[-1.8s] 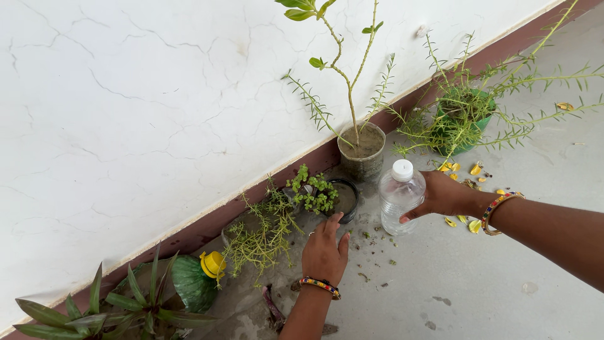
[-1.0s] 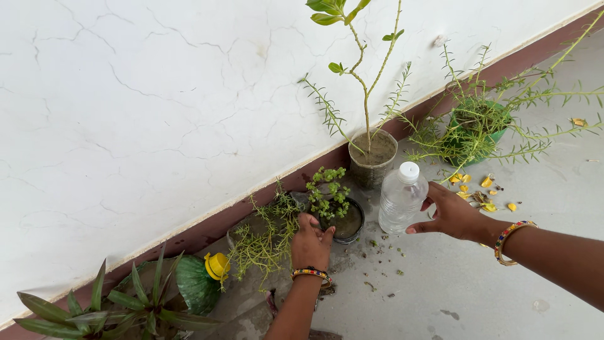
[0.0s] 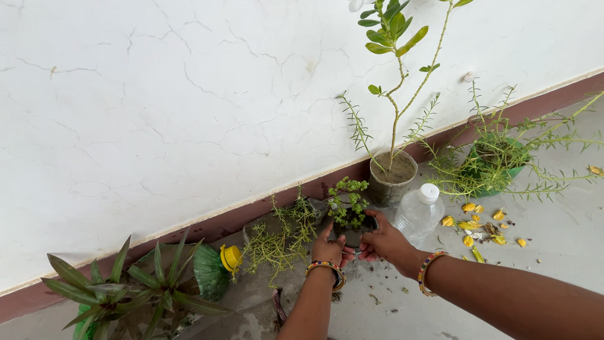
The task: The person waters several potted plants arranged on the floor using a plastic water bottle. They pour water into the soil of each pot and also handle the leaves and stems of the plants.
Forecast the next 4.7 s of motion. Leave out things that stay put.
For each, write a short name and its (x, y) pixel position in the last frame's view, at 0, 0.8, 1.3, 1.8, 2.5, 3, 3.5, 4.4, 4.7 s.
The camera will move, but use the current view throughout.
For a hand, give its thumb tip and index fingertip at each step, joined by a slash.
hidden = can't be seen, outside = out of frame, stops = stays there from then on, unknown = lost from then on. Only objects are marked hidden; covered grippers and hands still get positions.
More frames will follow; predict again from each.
small black pot with leafy succulent: (352, 222) (351, 227) (352, 223) (352, 225) (353, 219) (353, 214) (355, 211) stops
left hand: (343, 237)/(330, 224) (344, 235)/(331, 223) (348, 248)/(329, 234) (352, 247)/(332, 230) (336, 228)/(330, 216) (362, 231)/(333, 201) (365, 217)/(332, 201) (360, 216)/(331, 202) (369, 210)/(330, 207)

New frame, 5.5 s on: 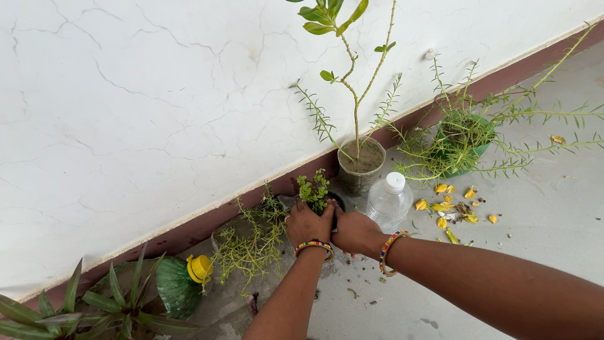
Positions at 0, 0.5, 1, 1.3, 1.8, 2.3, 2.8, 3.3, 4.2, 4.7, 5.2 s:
left hand: (332, 206)/(304, 206) (331, 205)/(304, 207) (330, 204)/(303, 208) (331, 205)/(305, 208) (334, 208)/(303, 202) (324, 225)/(311, 208) (327, 231)/(317, 218) (335, 238)/(319, 215) (340, 250)/(323, 215) (337, 251)/(328, 224) (323, 232)/(328, 230)
right hand: (334, 237)/(338, 204) (334, 236)/(342, 202) (340, 249)/(345, 236) (337, 248)/(347, 244) (340, 246)/(348, 223) (337, 243)/(344, 236) (344, 251)/(336, 222) (346, 250)/(342, 220) (342, 253)/(339, 219) (343, 251)/(342, 224) (360, 268)/(366, 265)

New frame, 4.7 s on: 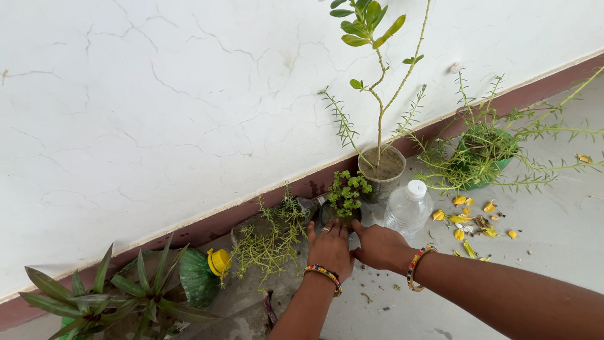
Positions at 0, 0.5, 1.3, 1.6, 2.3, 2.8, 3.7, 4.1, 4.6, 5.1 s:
clear plastic water bottle: (407, 211) (407, 211) (404, 203) (431, 196) (450, 186) (438, 170) (473, 185) (478, 210) (452, 220) (454, 230)
potted tall plant with white flowers: (380, 171) (380, 171) (379, 167) (383, 168) (383, 187) (388, 194) (379, 199) stops
left hand: (350, 255)/(343, 228) (338, 235)/(343, 234) (375, 192)/(375, 188) (378, 178)/(379, 177) (388, 200)/(390, 201) (385, 235)/(396, 201) (373, 248)/(374, 207) (367, 242)/(373, 208) (367, 250)/(373, 212) (370, 247)/(374, 212)
right hand: (357, 254)/(357, 228) (372, 273)/(379, 271) (388, 229)/(405, 205) (409, 219)/(428, 195) (426, 218)/(442, 186) (426, 203)/(455, 164) (456, 205)/(458, 146) (490, 232)/(476, 182) (468, 241)/(463, 207) (465, 249)/(467, 207)

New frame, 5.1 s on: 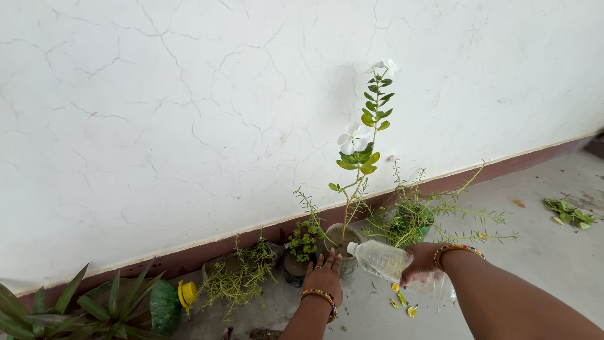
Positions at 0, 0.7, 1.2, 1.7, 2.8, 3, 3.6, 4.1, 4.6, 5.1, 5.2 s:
clear plastic water bottle: (398, 268) (400, 269) (398, 278) (365, 269) (361, 284) stops
yellow-green leaf: hidden hidden hidden hidden hidden (362, 180) (358, 188) (361, 189) (362, 195) (365, 187) (360, 203)
left hand: (333, 282)/(339, 253) (333, 285)/(339, 253) (330, 286)/(340, 253) (334, 282)/(340, 254) (345, 175)/(334, 163) (354, 188)/(337, 156) (347, 174)/(341, 175) (346, 170)/(343, 171) (342, 169)/(338, 174) (338, 164)/(335, 168) (339, 165)/(336, 168)
right hand: (405, 286)/(408, 256) (399, 284)/(406, 262) (401, 298)/(400, 272) (364, 291)/(367, 261) (392, 143)/(386, 165) (372, 154)/(365, 176) (359, 184)/(362, 177) (358, 180)/(357, 181) (358, 184)/(356, 190) (367, 179)/(364, 178) (367, 176)/(365, 171)

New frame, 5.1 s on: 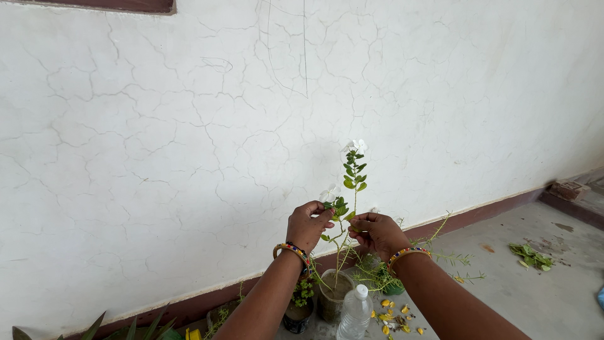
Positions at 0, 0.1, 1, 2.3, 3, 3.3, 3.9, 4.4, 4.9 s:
yellow-green leaf: (353, 228) (350, 240) (327, 336) stops
yellow-green leaf: (350, 216) (351, 216) (345, 222) (346, 224) hidden hidden hidden outside outside
left hand: (332, 209)/(330, 213) (333, 210)/(331, 213) (335, 213)/(333, 216) (335, 212)/(333, 213) (333, 209)/(330, 202) (319, 207)/(320, 205) (339, 226)/(335, 224) stops
right hand: (355, 221)/(353, 221) (354, 219)/(352, 216) (350, 221)/(347, 226) (346, 222)/(343, 225) (351, 271)/(355, 259) (350, 263)/(355, 259) (342, 227)/(345, 223) (340, 227)/(341, 228) (342, 228)/(341, 228)

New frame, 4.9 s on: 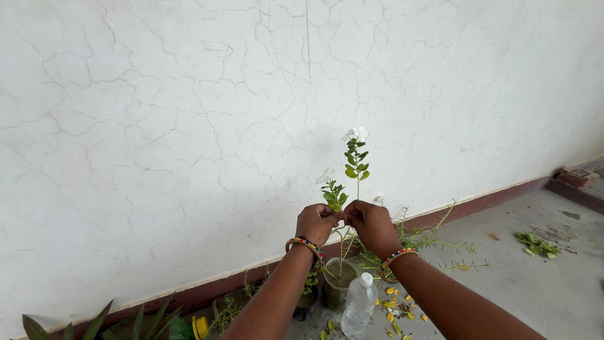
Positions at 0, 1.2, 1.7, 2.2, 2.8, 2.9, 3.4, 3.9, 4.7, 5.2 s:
light green leaf: (335, 206) (330, 207) (311, 217) (328, 278) hidden hidden hidden hidden hidden hidden
left hand: (339, 215)/(336, 217) (339, 213)/(340, 216) (317, 225)/(314, 229) (318, 257)/(325, 260) (363, 269)/(361, 264) (373, 253)/(371, 242) (362, 190)/(350, 181) (362, 189)/(364, 187) (360, 194)/(358, 191) (362, 195)/(362, 194)
right hand: (346, 217)/(345, 217) (346, 215)/(346, 214) (357, 220)/(357, 211) (373, 228)/(373, 224) (382, 197)/(380, 199) (382, 186)/(379, 188) (368, 183)/(368, 181) (374, 184)/(372, 179) (371, 187)/(369, 187) (372, 191)/(369, 192)

